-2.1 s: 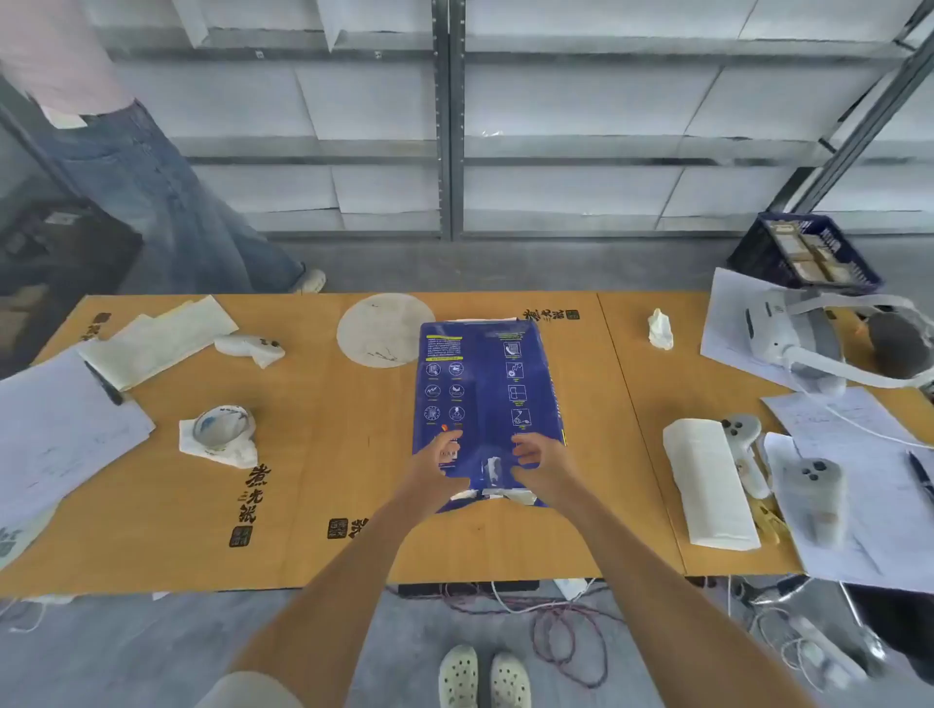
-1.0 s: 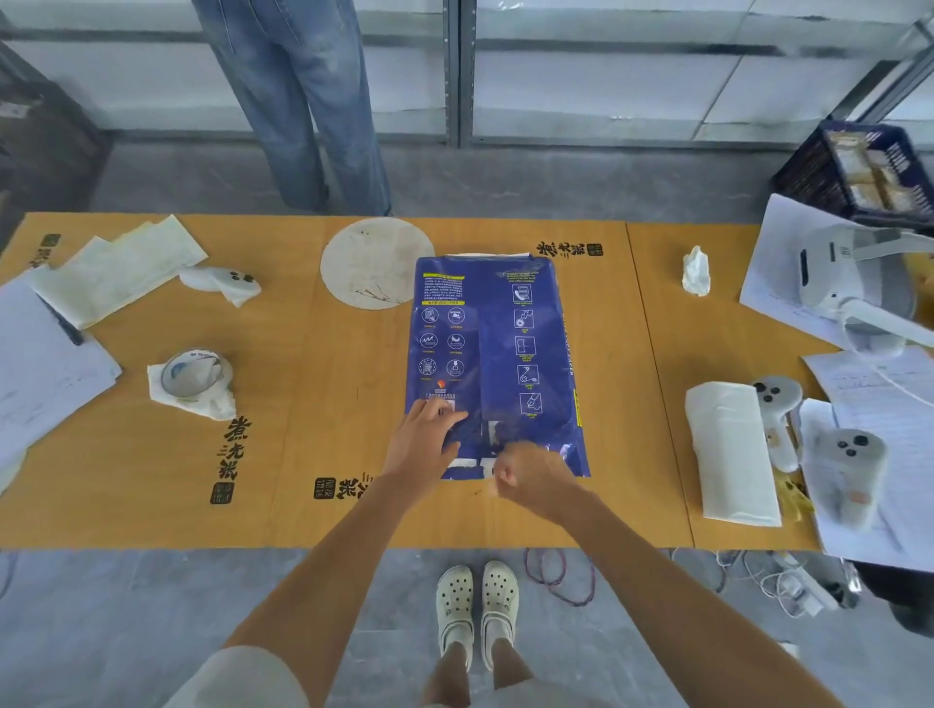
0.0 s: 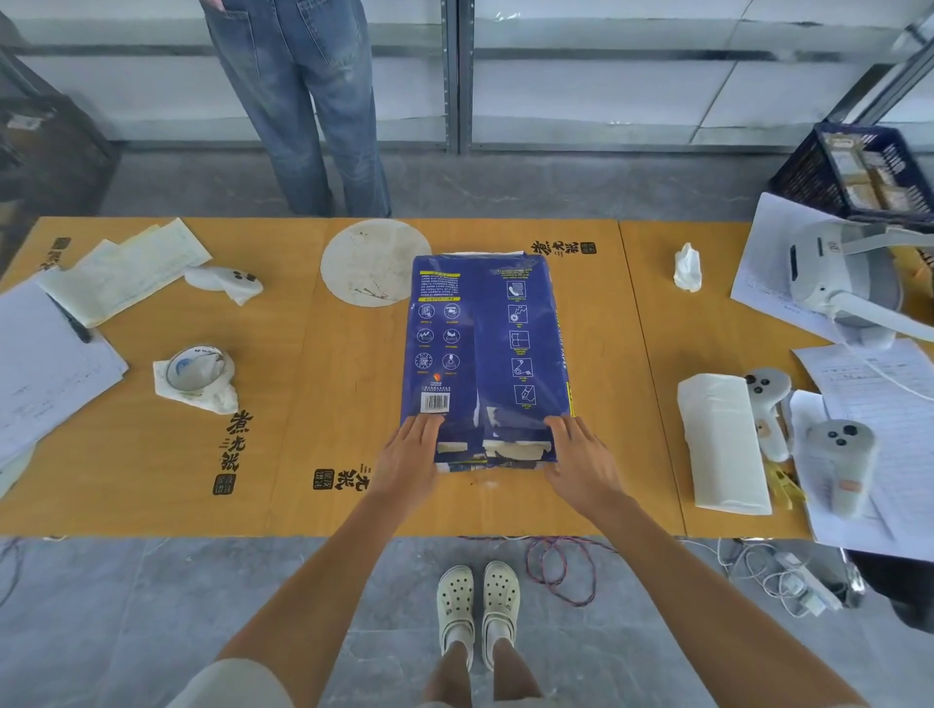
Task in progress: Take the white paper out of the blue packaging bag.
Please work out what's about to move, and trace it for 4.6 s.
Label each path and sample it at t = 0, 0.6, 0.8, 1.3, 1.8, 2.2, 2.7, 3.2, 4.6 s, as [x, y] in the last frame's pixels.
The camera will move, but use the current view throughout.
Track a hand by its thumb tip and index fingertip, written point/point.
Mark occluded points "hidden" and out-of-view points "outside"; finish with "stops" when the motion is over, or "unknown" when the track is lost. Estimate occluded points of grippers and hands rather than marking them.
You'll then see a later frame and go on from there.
blue paper packaging bag: [486, 358] [483, 350] [482, 346] [484, 347] [484, 354] [485, 354] [484, 351] [481, 352] [453, 381]
stack of white paper: hidden [486, 385] [486, 385] [486, 385] [486, 385] [486, 385] [488, 386] [487, 384] [494, 445]
left hand: [433, 451]/[440, 415] [384, 414]/[374, 429] [389, 416]/[383, 420] [395, 413]/[367, 394] [414, 426]/[426, 421] [404, 431]/[409, 445] [412, 424]/[406, 433] [417, 424]/[410, 441] [423, 509]/[420, 485]
right hand: [545, 456]/[545, 420] [599, 410]/[594, 442] [592, 413]/[589, 429] [596, 410]/[607, 416] [557, 420]/[551, 424] [567, 419]/[568, 436] [560, 426]/[558, 439] [562, 429]/[555, 437] [561, 509]/[575, 488]

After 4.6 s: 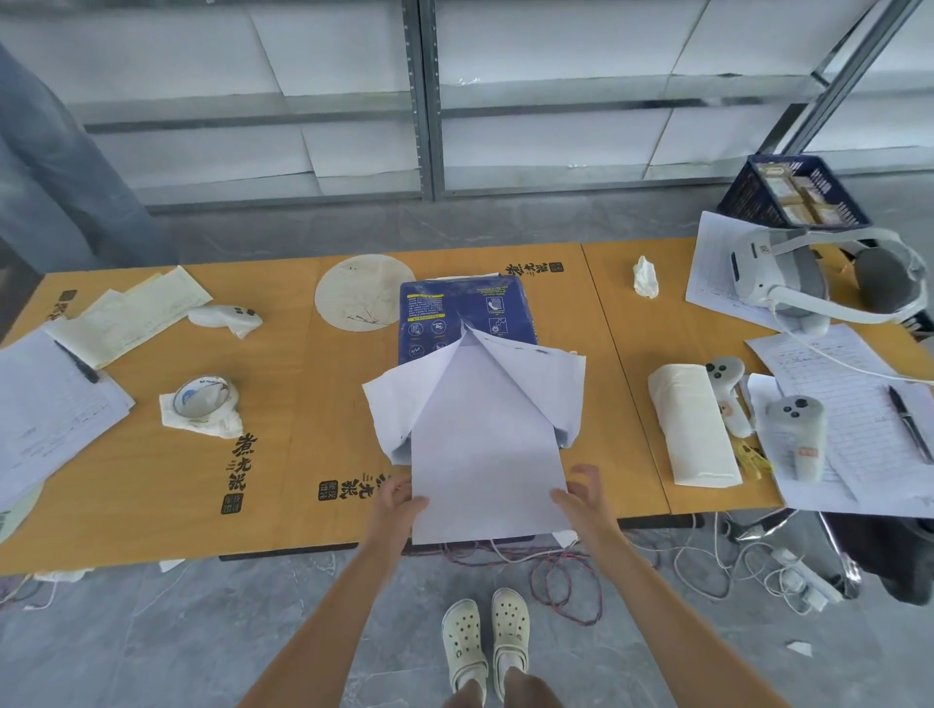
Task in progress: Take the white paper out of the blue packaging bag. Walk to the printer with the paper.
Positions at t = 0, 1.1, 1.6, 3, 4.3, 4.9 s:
stack of white paper: [486, 442] [510, 576] [341, 660] outside hidden hidden
left hand: [425, 503]/[420, 483] [431, 669]/[429, 609] outside outside unknown
right hand: [552, 494]/[563, 474] [597, 630]/[595, 588] outside/[450, 629] outside unknown

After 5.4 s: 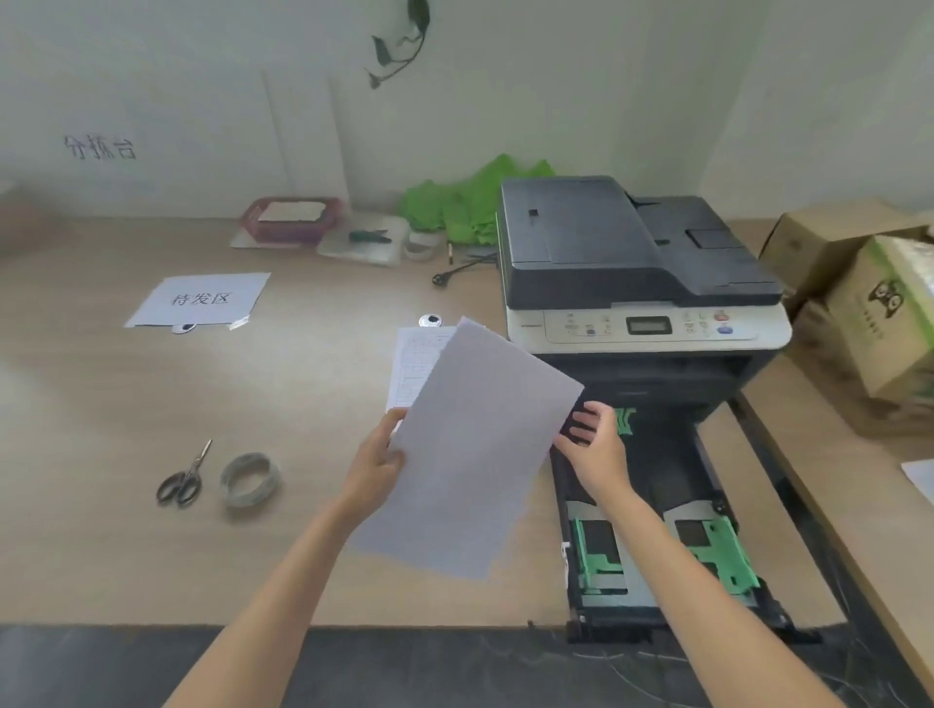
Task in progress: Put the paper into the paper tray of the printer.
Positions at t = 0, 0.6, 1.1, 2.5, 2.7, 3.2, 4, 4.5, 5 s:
stack of white paper: [467, 448] [471, 446] [452, 474] [452, 448] [461, 448] [481, 442] [660, 478] [688, 491] [657, 517]
left hand: [391, 459]/[426, 423] [378, 438]/[378, 426] [369, 469]/[374, 458] [383, 438]/[396, 424] [397, 459]/[410, 441] [409, 443]/[426, 433] [585, 479]/[601, 463] [621, 488]/[627, 473] [597, 499]/[608, 494]
right hand: [551, 436]/[579, 407] [548, 395]/[540, 394] [535, 470]/[529, 456] [517, 458]/[504, 437] [523, 471]/[513, 451] [554, 456]/[547, 438] [736, 489]/[732, 471] [770, 500]/[759, 481] [725, 511]/[717, 495]

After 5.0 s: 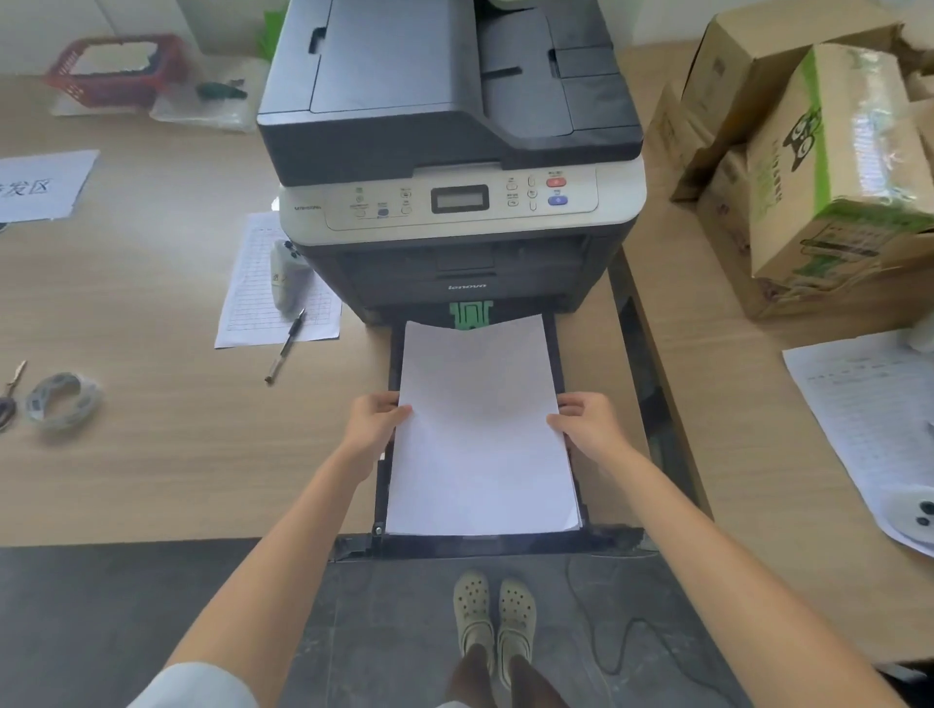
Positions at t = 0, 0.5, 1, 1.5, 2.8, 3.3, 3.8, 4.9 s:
stack of white paper: [480, 425] [473, 402] [470, 412] stops
black printer paper tray with green guides: [480, 434] [480, 434] [480, 434] [480, 434] [480, 434] [480, 434] [479, 433] [479, 400]
left hand: [407, 411]/[419, 405] [411, 397]/[414, 392] [383, 392]/[392, 383] [390, 441]/[391, 442] [388, 467]/[387, 471] [360, 453]/[370, 448] [300, 569]/[332, 536] [392, 511]/[337, 489]
right hand: [549, 417]/[552, 398] [541, 404]/[547, 388] [571, 388]/[569, 375] [577, 421]/[577, 414] unknown

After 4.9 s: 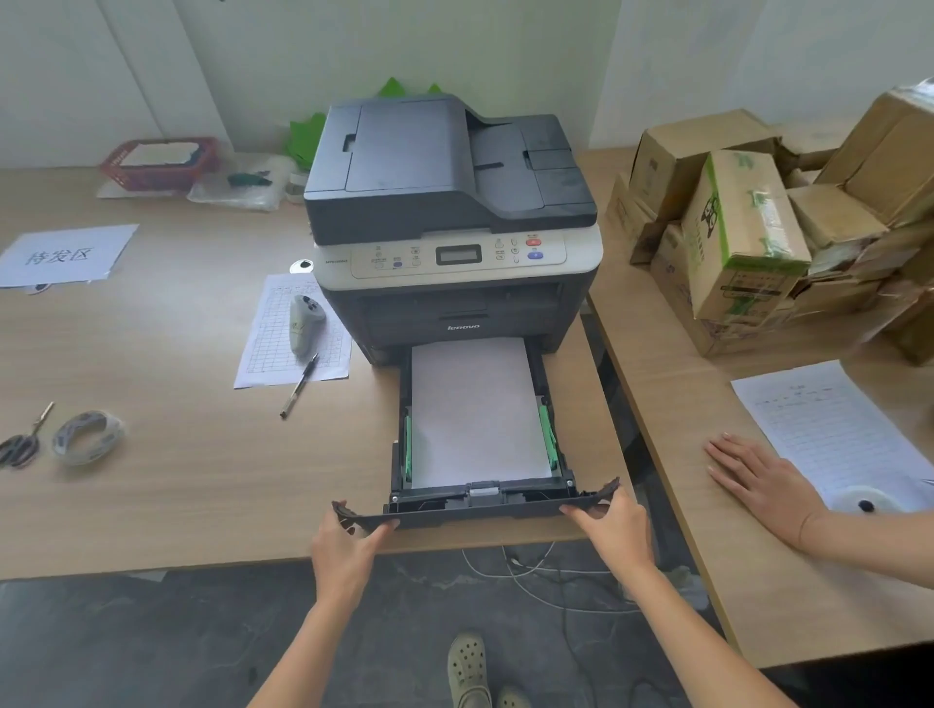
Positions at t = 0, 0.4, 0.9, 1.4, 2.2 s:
black printer paper tray with green guides: [476, 425] [472, 403] [471, 383] [464, 353] [464, 357]
left hand: [401, 520]/[349, 505] [395, 482]/[353, 467] [400, 413]/[361, 405] [400, 354]/[377, 349] [409, 364]/[379, 350]
right hand: [558, 505]/[596, 500] [551, 469]/[587, 468] [541, 408]/[569, 405] [521, 332]/[540, 325] [517, 350]/[542, 347]

